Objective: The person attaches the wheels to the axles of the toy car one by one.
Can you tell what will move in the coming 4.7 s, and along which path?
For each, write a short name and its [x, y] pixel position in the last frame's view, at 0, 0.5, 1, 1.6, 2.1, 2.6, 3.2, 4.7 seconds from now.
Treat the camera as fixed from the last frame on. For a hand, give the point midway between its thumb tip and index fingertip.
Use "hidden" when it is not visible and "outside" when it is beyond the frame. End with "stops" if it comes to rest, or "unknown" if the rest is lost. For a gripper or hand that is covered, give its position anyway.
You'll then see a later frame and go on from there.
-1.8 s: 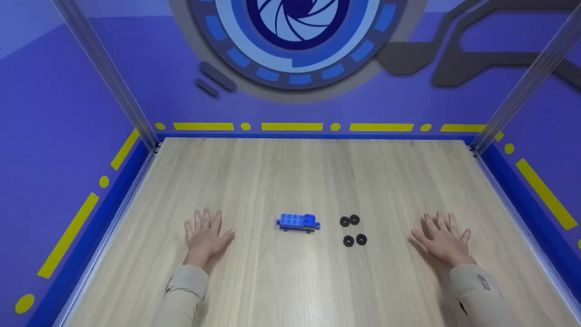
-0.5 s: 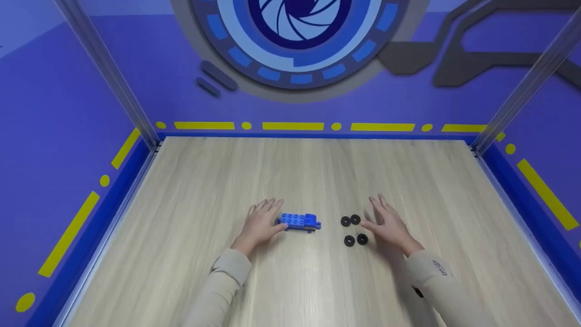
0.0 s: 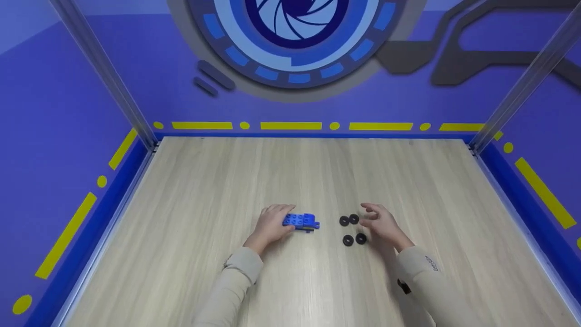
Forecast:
left hand: [297, 219] [300, 221] [302, 222] [303, 222] [305, 221] [308, 221] [312, 222] [306, 215]
right hand: [364, 215] [360, 217] [358, 219] [356, 220] [355, 220] [355, 221] [356, 221] [348, 225]

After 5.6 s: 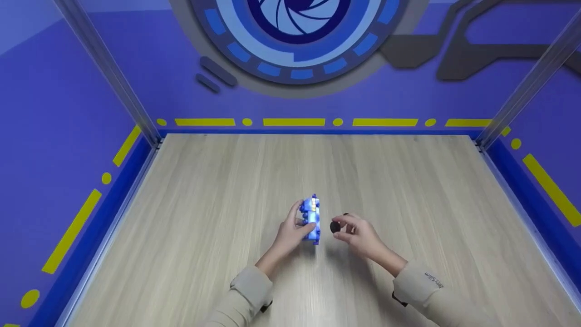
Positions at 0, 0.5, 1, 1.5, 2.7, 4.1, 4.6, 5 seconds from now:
black toy wheel: [335, 227] [328, 231] [325, 233] stops
right hand: [336, 231] [329, 235] [326, 237] stops

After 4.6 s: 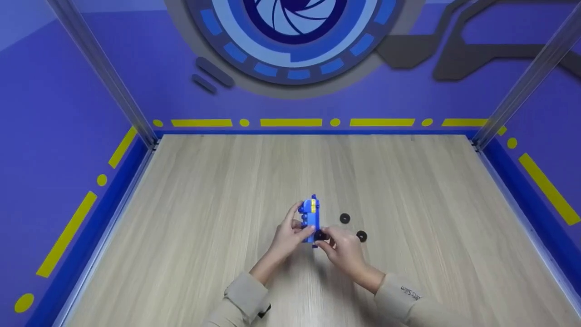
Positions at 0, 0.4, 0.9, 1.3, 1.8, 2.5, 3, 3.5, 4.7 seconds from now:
blue toy car: [310, 221] [311, 221] [310, 221] [312, 221] [313, 222] [313, 223] [312, 223] [312, 227] [304, 233]
black toy wheel: [320, 235] [319, 235] [318, 235] [318, 237] [318, 237] [318, 238] [317, 237] [318, 241] [313, 245]
right hand: [320, 239] [320, 240] [319, 239] [319, 240] [318, 241] [318, 242] [318, 240] [318, 244] [334, 239]

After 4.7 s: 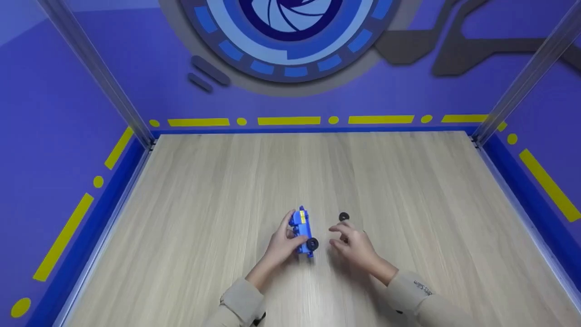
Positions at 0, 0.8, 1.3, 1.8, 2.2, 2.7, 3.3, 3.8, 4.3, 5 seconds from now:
black toy wheel: [344, 217] [344, 217] [344, 217] [344, 217] [344, 217] [345, 216] [344, 212] [340, 212] [338, 214] [325, 219]
right hand: [333, 239] [346, 219] [348, 218] [346, 218] [345, 219] [345, 220] [345, 215] [341, 216] [339, 216] [325, 222]

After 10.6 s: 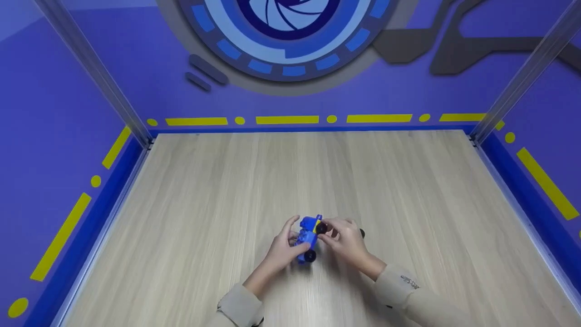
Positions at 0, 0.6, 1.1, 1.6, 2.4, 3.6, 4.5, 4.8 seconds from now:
black toy wheel: [321, 228] [324, 231] [322, 234] [322, 242] [318, 250] hidden hidden hidden
left hand: [307, 232] [309, 236] [309, 236] [309, 239] [311, 243] [299, 231] stops
right hand: [322, 232] [325, 234] [326, 233] [322, 234] [323, 244] [326, 249] [324, 241] [325, 244]

